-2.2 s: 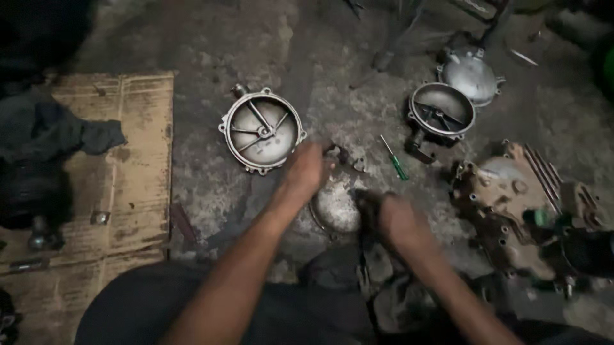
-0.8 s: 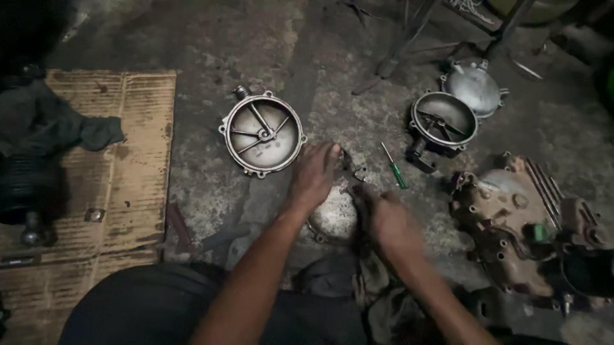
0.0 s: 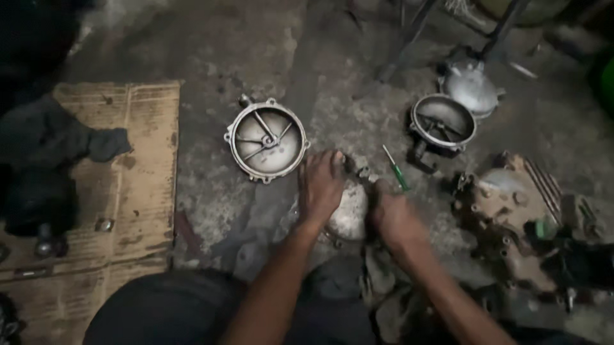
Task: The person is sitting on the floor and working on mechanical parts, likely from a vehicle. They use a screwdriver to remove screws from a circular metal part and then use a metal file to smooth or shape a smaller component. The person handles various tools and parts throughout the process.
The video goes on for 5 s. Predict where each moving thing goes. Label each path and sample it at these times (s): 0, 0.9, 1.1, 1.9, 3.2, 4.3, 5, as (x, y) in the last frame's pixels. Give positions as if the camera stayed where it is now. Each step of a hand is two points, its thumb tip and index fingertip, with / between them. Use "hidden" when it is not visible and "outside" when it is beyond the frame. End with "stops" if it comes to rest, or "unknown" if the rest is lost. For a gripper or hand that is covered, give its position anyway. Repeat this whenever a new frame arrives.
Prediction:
dark-handled wire brush: (378, 204) (381, 202) (368, 206) (365, 218) (373, 203) (373, 205) (382, 201)
left hand: (338, 156)/(335, 154) (343, 154)/(334, 153) (344, 153)/(336, 148) (344, 158)/(338, 158) (351, 159)/(336, 162) (354, 156)/(342, 158) (367, 143)/(361, 137)
right hand: (374, 207)/(373, 202) (370, 201)/(375, 201) (367, 208)/(368, 202) (366, 213)/(363, 202) (366, 208)/(369, 208) (370, 204)/(362, 194) (372, 198)/(370, 188)

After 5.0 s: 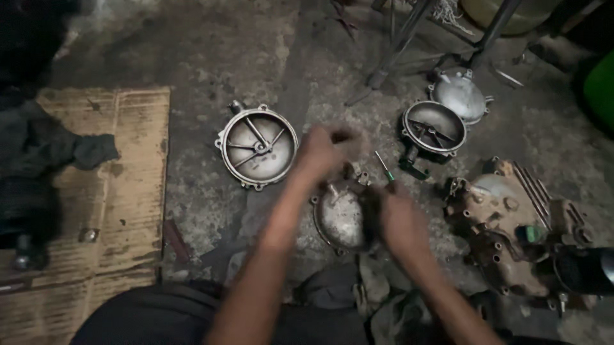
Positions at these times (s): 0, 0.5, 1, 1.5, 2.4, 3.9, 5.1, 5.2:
domed metal cover with fittings: (342, 216) (343, 215) (341, 217) (342, 218) (342, 220) (349, 190) stops
dark-handled wire brush: (375, 207) (365, 197) (365, 206) (362, 206) (366, 206) (392, 218) (374, 225) (374, 228)
left hand: (359, 149)/(353, 143) (360, 158)/(351, 163) (358, 162)/(351, 164) (355, 161)/(349, 166) (351, 161)/(346, 164) (317, 179)/(308, 186) (341, 193)/(333, 157) (342, 193)/(333, 157)
right hand: (364, 204)/(363, 194) (362, 193)/(355, 185) (374, 200)/(371, 199) (347, 206)/(350, 202) (347, 204)/(352, 206) (398, 223)/(394, 211) (383, 232)/(381, 219) (382, 230)/(381, 216)

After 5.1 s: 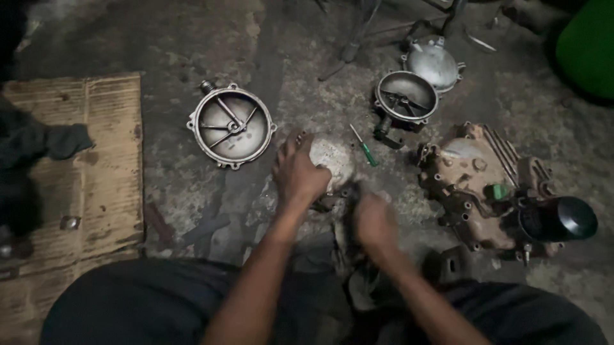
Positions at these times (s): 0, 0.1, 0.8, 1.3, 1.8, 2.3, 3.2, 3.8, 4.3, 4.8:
dark-handled wire brush: (357, 198) (357, 201) (358, 201) (357, 200) (358, 194) (392, 195) hidden hidden hidden hidden
flat metal file blade: hidden hidden hidden hidden hidden hidden (385, 192) (375, 169) (374, 155) (377, 160)
dirty gray-green rag: (363, 265) (363, 265) (363, 265) (363, 265) (363, 265) (363, 265) (344, 274) (342, 256) stops
left hand: (320, 168)/(310, 133) (321, 168)/(311, 133) (322, 166)/(307, 133) (322, 167)/(304, 132) (321, 165)/(307, 132) (347, 197)/(343, 197) (348, 266)/(333, 250) (332, 157)/(315, 133) (324, 166)/(319, 135) (314, 166)/(321, 136)
right hand: (366, 204)/(364, 192) (365, 202)/(363, 189) (364, 197)/(360, 187) (360, 197)/(356, 184) (361, 189)/(358, 185) (389, 195)/(395, 191) (402, 186)/(399, 178) (365, 169)/(367, 163) (359, 162)/(365, 160) (355, 177)/(364, 177)

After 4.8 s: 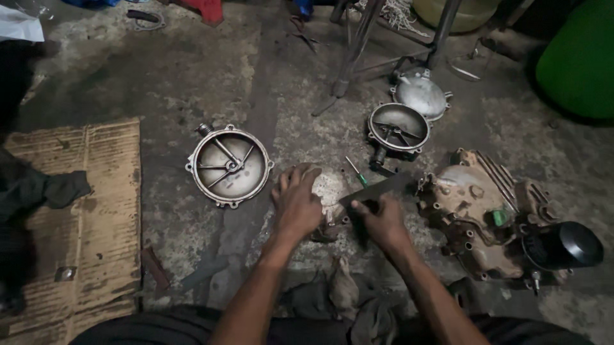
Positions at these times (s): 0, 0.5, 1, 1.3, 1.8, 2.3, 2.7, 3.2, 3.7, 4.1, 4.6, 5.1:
flat metal file blade: (375, 189) (382, 187) (370, 184) (378, 193) (383, 185) (373, 167) (354, 173) (349, 169) (351, 157) (345, 166) (360, 162) (350, 156)
left hand: (313, 199)/(318, 169) (316, 199)/(318, 171) (316, 199)/(318, 169) (317, 200)/(318, 171) (299, 190)/(307, 169) (294, 183)/(302, 171) (298, 185)/(304, 175) (297, 183)/(303, 172) stops
right hand: (354, 207)/(364, 207) (355, 207)/(355, 216) (346, 209)/(354, 212) (348, 212)/(354, 218) (350, 205)/(354, 212) (346, 202)/(349, 200) (344, 210)/(348, 208) (342, 206)/(346, 208) (342, 199)/(347, 204) (337, 203)/(341, 201) (339, 203)/(346, 211) (335, 198)/(337, 202)

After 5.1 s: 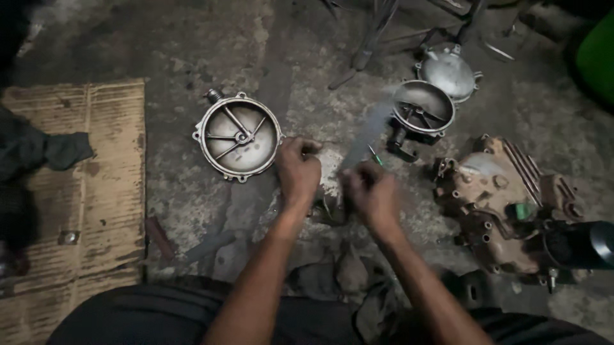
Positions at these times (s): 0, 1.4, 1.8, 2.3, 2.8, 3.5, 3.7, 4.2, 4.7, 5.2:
flat metal file blade: (366, 135) (369, 139) (357, 142) (330, 138) (329, 135) (328, 133) (322, 138) (326, 147) (319, 149) (315, 149)
left hand: (308, 156)/(316, 147) (312, 152)/(305, 146) (311, 151)/(305, 142) (296, 148)/(298, 148) (301, 148)/(290, 149) (304, 150)/(294, 151) (305, 151)/(295, 151) (303, 152)/(297, 150) (302, 152)/(295, 149) (296, 153)/(293, 148)
right hand: (347, 178)/(349, 182) (343, 167)/(347, 165) (336, 172)/(342, 169) (326, 170)/(330, 163) (327, 171)/(332, 168) (330, 173)/(338, 172) (329, 169)/(332, 161) (330, 178)/(334, 168) (332, 186)/(334, 178) (328, 184)/(329, 176)

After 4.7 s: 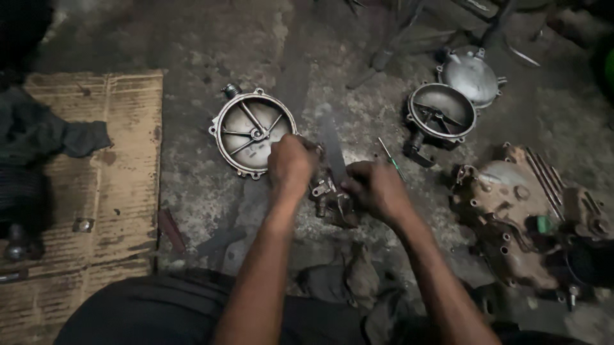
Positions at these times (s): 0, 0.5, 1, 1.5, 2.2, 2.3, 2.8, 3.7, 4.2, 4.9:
domed metal cover with fittings: (333, 184) (333, 183) (334, 181) (336, 180) (340, 181) (342, 183) (346, 186) stops
flat metal file blade: (333, 149) (329, 149) (333, 150) (346, 150) (375, 129) (375, 126) (349, 133) (370, 139) (360, 143) (332, 142)
left hand: (315, 152)/(308, 148) (310, 152)/(307, 147) (314, 151)/(309, 147) (312, 147)/(310, 146) (319, 153)/(313, 147) (316, 154)/(311, 150) (326, 159)/(319, 157) (327, 158)/(319, 156) (328, 159)/(319, 154) (322, 160)/(317, 154)
right hand: (344, 187)/(346, 180) (341, 185)/(342, 177) (344, 187)/(345, 182) (347, 187)/(352, 185) (352, 165)/(356, 153) (349, 160)/(353, 151) (348, 172)/(352, 162) (355, 174)/(363, 170) (350, 178)/(360, 173) (342, 181)/(341, 169)

